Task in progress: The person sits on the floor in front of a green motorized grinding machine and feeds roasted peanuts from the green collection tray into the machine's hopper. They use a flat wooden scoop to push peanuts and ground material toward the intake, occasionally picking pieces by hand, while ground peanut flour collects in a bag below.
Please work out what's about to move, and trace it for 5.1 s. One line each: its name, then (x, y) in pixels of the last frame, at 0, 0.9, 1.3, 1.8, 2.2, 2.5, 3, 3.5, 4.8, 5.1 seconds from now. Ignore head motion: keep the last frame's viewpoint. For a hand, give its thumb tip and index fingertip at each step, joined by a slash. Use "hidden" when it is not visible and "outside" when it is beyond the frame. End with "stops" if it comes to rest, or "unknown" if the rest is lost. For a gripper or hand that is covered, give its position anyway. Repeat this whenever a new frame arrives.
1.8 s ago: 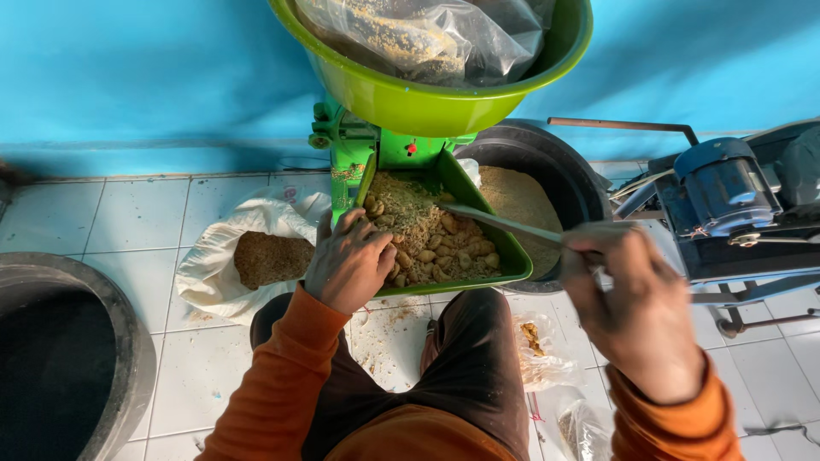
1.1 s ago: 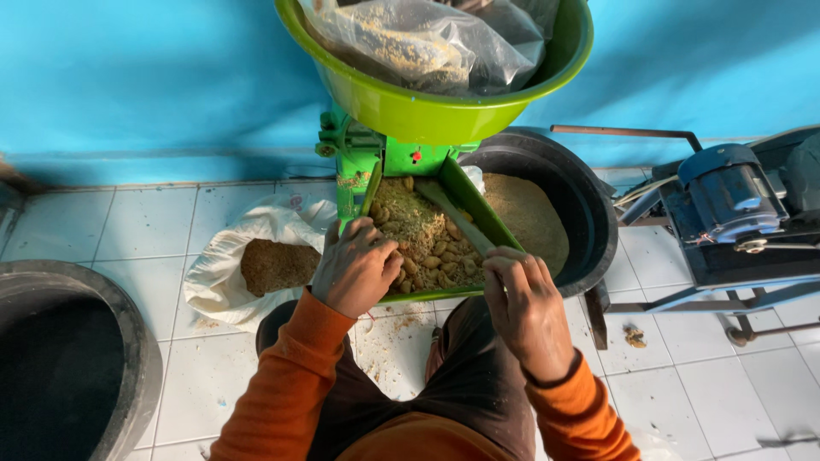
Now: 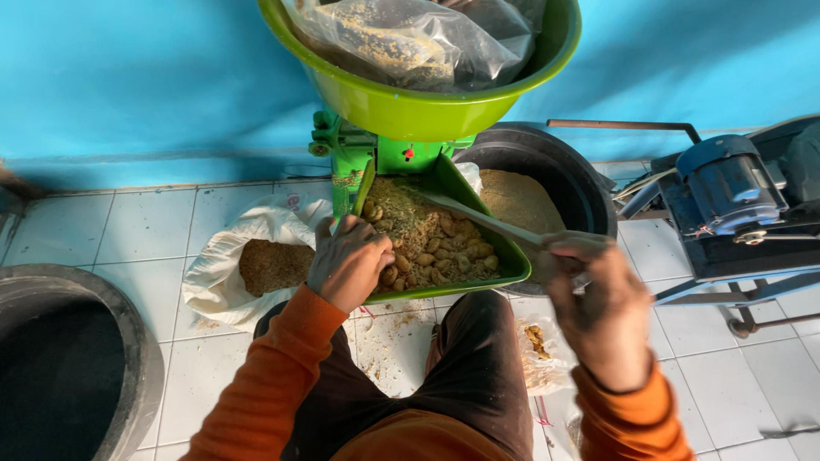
flat wooden scoop: (488, 222) (511, 246) (459, 214) (452, 226) (436, 221) (443, 226) (462, 231) (426, 220) (460, 232) (465, 236)
left hand: (389, 259)/(383, 255) (409, 253)/(400, 233) (405, 255)/(394, 239) (396, 255)/(385, 239) (393, 262)/(387, 245) (388, 261)/(384, 249) (386, 261)/(382, 248) (386, 260)/(385, 248) (388, 264)/(387, 251) (390, 268)/(389, 253)
right hand: (548, 259)/(562, 251) (560, 286)/(575, 279) (493, 241)/(515, 232) (488, 268)/(502, 265) (458, 269)/(464, 262) (478, 267)/(485, 260) (515, 271)/(529, 266) (469, 254)/(479, 250) (496, 268)/(507, 265) (497, 270)/(508, 270)

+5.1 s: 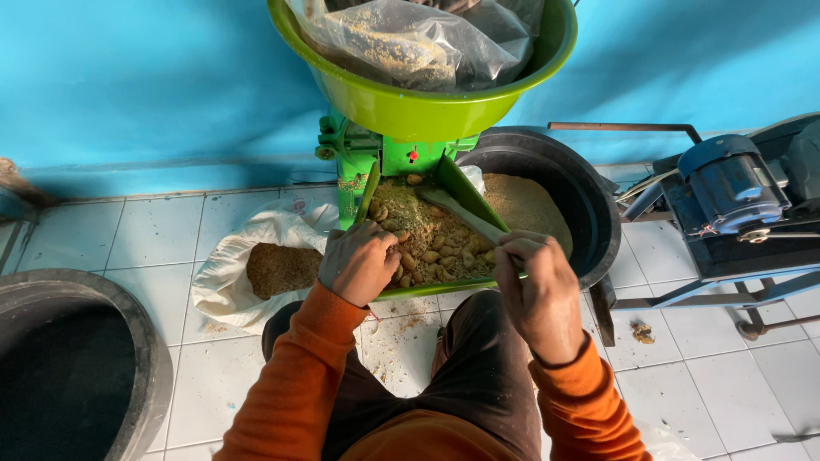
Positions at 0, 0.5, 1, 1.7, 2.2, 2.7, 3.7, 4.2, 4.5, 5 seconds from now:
flat wooden scoop: (469, 219) (461, 224) (451, 207) (482, 229) (468, 222) (458, 218) (462, 217) (487, 212) (560, 230) (535, 248)
left hand: (396, 256)/(395, 243) (395, 256)/(394, 243) (394, 257)/(392, 246) (392, 253)/(392, 245) (393, 253)/(392, 243) (394, 252)/(392, 244) (394, 251)/(390, 246) (394, 255)/(391, 249) (404, 246)/(404, 237) (403, 195)/(403, 196)
right hand: (500, 251)/(511, 250) (500, 256)/(515, 255) (487, 238)/(498, 236) (527, 261)/(542, 259) (499, 258)/(507, 256) (487, 257)/(495, 254) (509, 251)/(517, 245) (539, 238)/(553, 227) (645, 244)/(672, 224) (595, 269)/(616, 258)

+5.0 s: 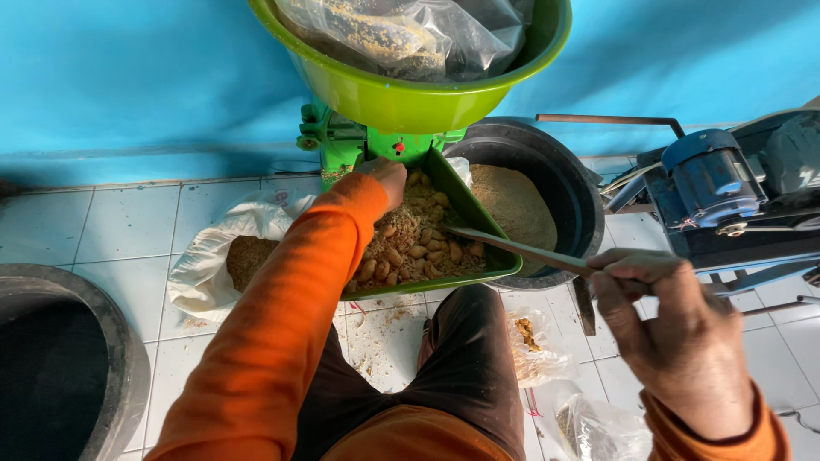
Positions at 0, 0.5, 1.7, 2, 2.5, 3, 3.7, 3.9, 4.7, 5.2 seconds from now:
flat wooden scoop: (532, 252) (481, 211) (435, 207) (416, 211) (444, 214) (423, 200) (505, 227) (471, 215) (431, 211) (419, 217)
left hand: (390, 189)/(390, 191) (396, 204)/(392, 206) (389, 256)/(387, 238) (388, 248)/(377, 247) (386, 249)/(375, 242) (386, 253)/(378, 243) (387, 253)/(381, 245) (388, 253)/(384, 245) (387, 256)/(383, 246) (384, 258)/(379, 252)
right hand: (595, 276)/(618, 264) (517, 248)/(527, 241) (460, 254)/(466, 245) (455, 259)/(460, 254) (480, 253)/(486, 250) (445, 248)/(449, 237) (580, 247)/(598, 241) (526, 239)/(540, 232) (462, 260)/(467, 252) (460, 266)/(467, 261)

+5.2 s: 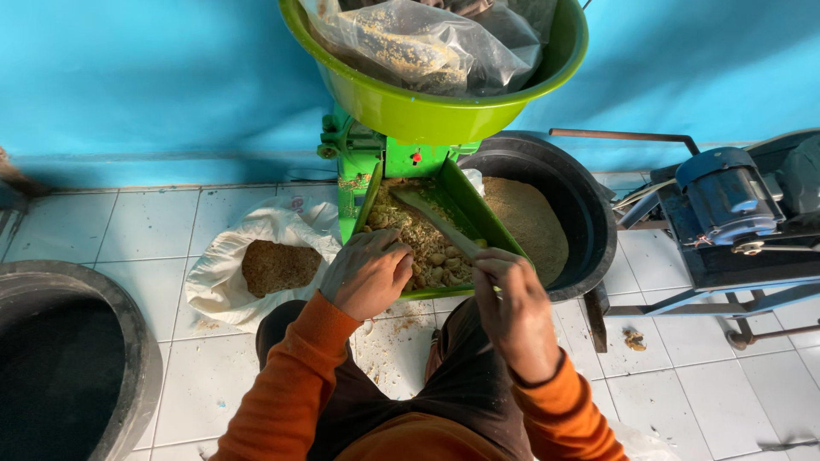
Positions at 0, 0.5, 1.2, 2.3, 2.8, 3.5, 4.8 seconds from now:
flat wooden scoop: (442, 224) (461, 223) (456, 226) (492, 227) (451, 209) (504, 236) (457, 225)
right hand: (480, 272)/(488, 267) (495, 266)/(499, 263) (490, 267)/(494, 261) (539, 256)/(551, 249) (478, 252)/(482, 244) (570, 270)/(581, 255) (515, 254)/(522, 245)

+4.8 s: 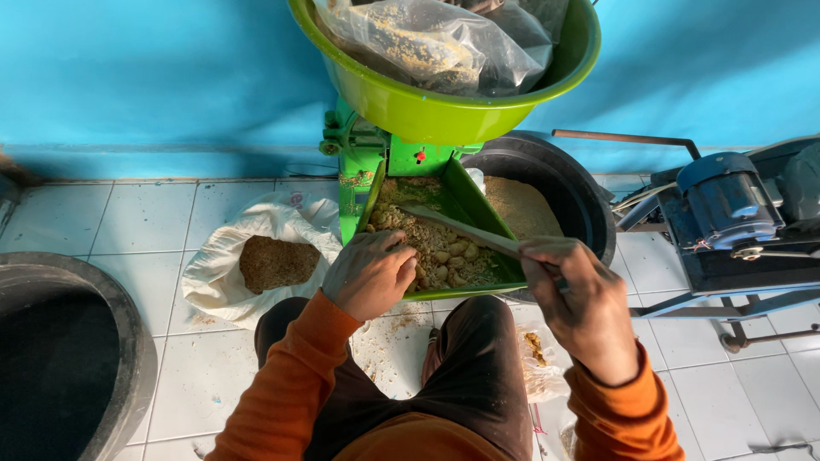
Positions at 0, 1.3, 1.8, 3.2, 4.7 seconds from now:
flat wooden scoop: (469, 230) (462, 218) (585, 267) (480, 214) (441, 221)
left hand: (411, 263)/(409, 255) (414, 266)/(411, 258) (445, 287)/(465, 263) (404, 256)/(400, 248) (420, 260)/(399, 236)
right hand: (528, 262)/(536, 253) (493, 267)/(498, 258) (679, 310)/(700, 292) (509, 228)/(534, 225) (462, 262)/(477, 254)

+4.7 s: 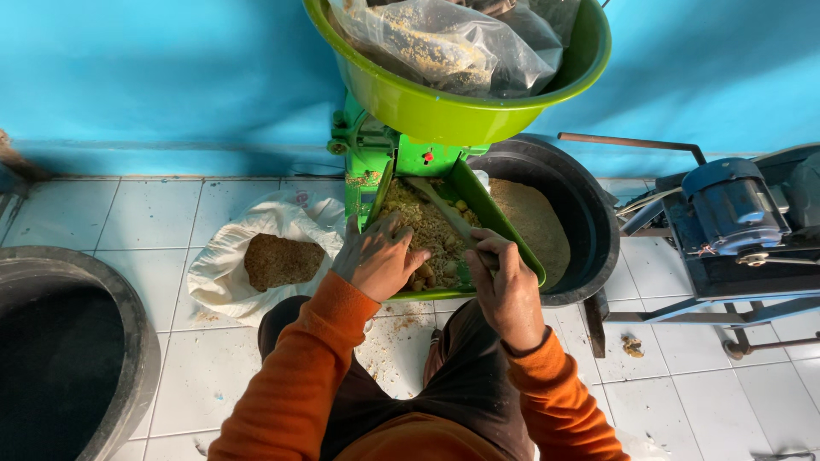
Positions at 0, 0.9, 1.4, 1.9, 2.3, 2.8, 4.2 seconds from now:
flat wooden scoop: (450, 214) (451, 214) (536, 241) (491, 222) (514, 227) (512, 227) (592, 265)
left hand: (427, 254)/(406, 230) (423, 254)/(408, 231) (421, 251)/(406, 233) (418, 250)/(407, 235) (425, 251)/(419, 233) stops
right hand: (470, 255)/(484, 247) (471, 254)/(486, 249) (600, 268)/(634, 270) (530, 256)/(548, 255) (550, 265)/(570, 260) (536, 268)/(555, 264) (672, 312)/(717, 307)

